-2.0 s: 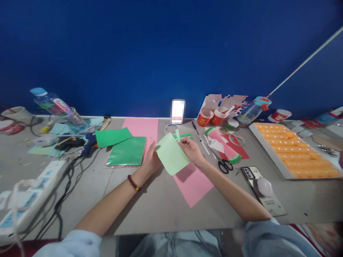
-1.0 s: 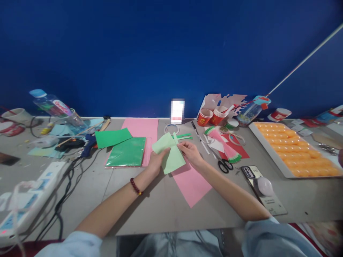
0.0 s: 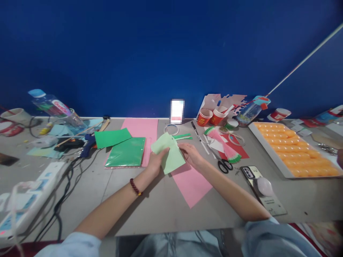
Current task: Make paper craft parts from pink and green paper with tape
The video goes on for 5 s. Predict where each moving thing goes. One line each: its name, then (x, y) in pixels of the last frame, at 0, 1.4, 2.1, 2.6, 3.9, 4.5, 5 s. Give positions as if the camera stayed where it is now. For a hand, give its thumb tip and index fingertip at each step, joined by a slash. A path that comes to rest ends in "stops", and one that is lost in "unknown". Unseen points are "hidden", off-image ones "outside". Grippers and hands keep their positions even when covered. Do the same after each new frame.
light green paper sheet: (169, 153) (170, 152) (170, 148) (169, 148) (168, 147) stops

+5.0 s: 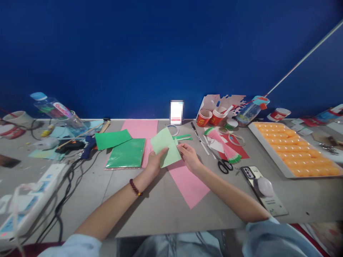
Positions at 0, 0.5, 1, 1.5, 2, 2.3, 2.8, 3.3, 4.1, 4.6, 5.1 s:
left hand: (168, 148)/(166, 143) (168, 149)/(166, 143) (168, 149)/(165, 144) (167, 147)/(165, 142) (173, 152)/(172, 147) stops

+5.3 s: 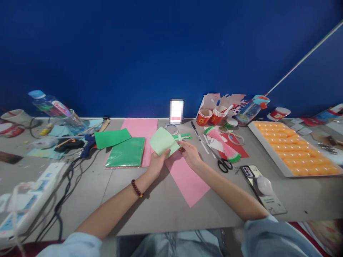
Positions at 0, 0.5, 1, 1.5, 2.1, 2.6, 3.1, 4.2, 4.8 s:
light green paper sheet: (164, 143) (163, 143) (176, 145) (139, 137) (142, 139) stops
curled light green paper strip: hidden hidden (190, 131) (189, 125) (172, 147) (179, 158) (188, 174) (178, 166) (171, 174)
left hand: (170, 149)/(168, 144) (169, 149)/(168, 145) (175, 156)/(174, 154) (136, 137)/(133, 131) (166, 151)/(170, 144) (172, 162)/(172, 162) (181, 178)/(181, 181) (181, 165)/(183, 169) (178, 166)/(181, 168)
right hand: (181, 141)/(178, 143) (179, 142)/(179, 142) (191, 133)/(190, 132) (192, 130)/(191, 127) (180, 145)/(174, 146) (189, 154)/(186, 156) (194, 167)/(191, 168) (184, 161)/(182, 161) (177, 134)/(171, 133)

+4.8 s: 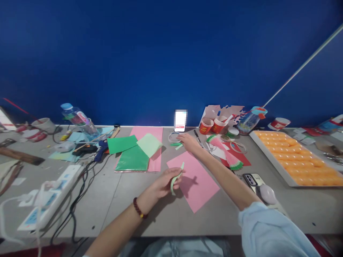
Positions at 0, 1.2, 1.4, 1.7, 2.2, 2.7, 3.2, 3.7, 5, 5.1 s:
curled light green paper strip: (176, 178) (182, 170) hidden hidden hidden hidden hidden hidden (184, 174) (184, 174)
white tape roll: (175, 138) (186, 160) (182, 163) (180, 163) (179, 164) (180, 164) (179, 165) (179, 165) (201, 188) (199, 187)
left hand: (183, 170)/(186, 173) (182, 172)/(185, 170) (183, 172)/(186, 167) (184, 171)/(185, 170) (185, 172)/(187, 172) (186, 173)/(187, 173) (186, 173)/(187, 173) (186, 174)/(186, 173) (180, 176)/(185, 176) (182, 174)/(185, 170)
right hand: (182, 141)/(176, 140) (190, 172)/(189, 169) (188, 172)/(186, 170) (188, 174)/(187, 166) (186, 176)/(186, 169) (186, 176)/(188, 169) (187, 176)/(187, 171) (187, 176)/(186, 171) (202, 186)/(203, 176) (200, 186)/(199, 176)

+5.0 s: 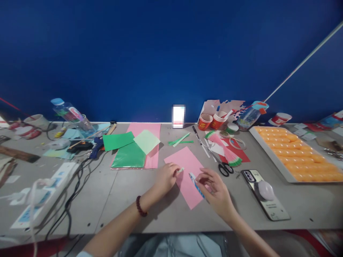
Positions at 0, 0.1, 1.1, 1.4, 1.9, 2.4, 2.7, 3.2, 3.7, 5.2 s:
curled light green paper strip: (181, 171) (181, 171) (170, 149) (171, 150) hidden hidden hidden hidden hidden hidden
white tape roll: (197, 186) (195, 184) (179, 157) (180, 156) (179, 158) stops
left hand: (177, 173)/(182, 173) (178, 171)/(182, 167) (169, 150)/(168, 150) (169, 151)/(169, 153) (174, 155)/(174, 156) (173, 156)/(176, 155) (174, 157)/(177, 156) (174, 157)/(177, 156) (174, 159)/(176, 156) (175, 160)/(178, 159)
right hand: (199, 183)/(199, 173) (196, 183)/(196, 173) (177, 154)/(174, 146) (179, 155)/(173, 146) (178, 155)/(173, 147) (177, 155)/(173, 148) (177, 155)/(173, 149) (177, 155)/(174, 150) stops

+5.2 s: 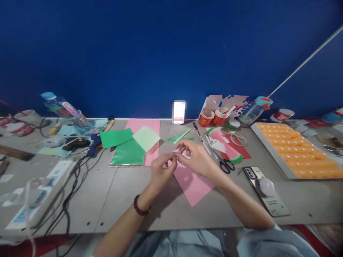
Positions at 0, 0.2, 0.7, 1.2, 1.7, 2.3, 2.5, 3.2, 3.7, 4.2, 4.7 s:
curled light green paper strip: hidden hidden (172, 153) (172, 154) (171, 153) (168, 154) (168, 154) (168, 153) (166, 151) (164, 150) (164, 147)
left hand: (176, 158)/(179, 156) (175, 158)/(179, 156) (171, 155)/(175, 155) (170, 153)/(173, 154) (168, 150)/(171, 155) (165, 148)/(169, 151) (167, 148)/(169, 151) (167, 149)/(170, 153) (165, 147)/(169, 151) (164, 147)/(168, 150) (163, 146)/(168, 148)
right hand: (181, 154)/(176, 150) (181, 154)/(176, 150) (177, 155)/(172, 149) (177, 154)/(172, 147) (178, 154)/(174, 155) (178, 158)/(167, 151) (179, 158)/(168, 151) (177, 162)/(169, 152) (176, 162)/(167, 150) stops

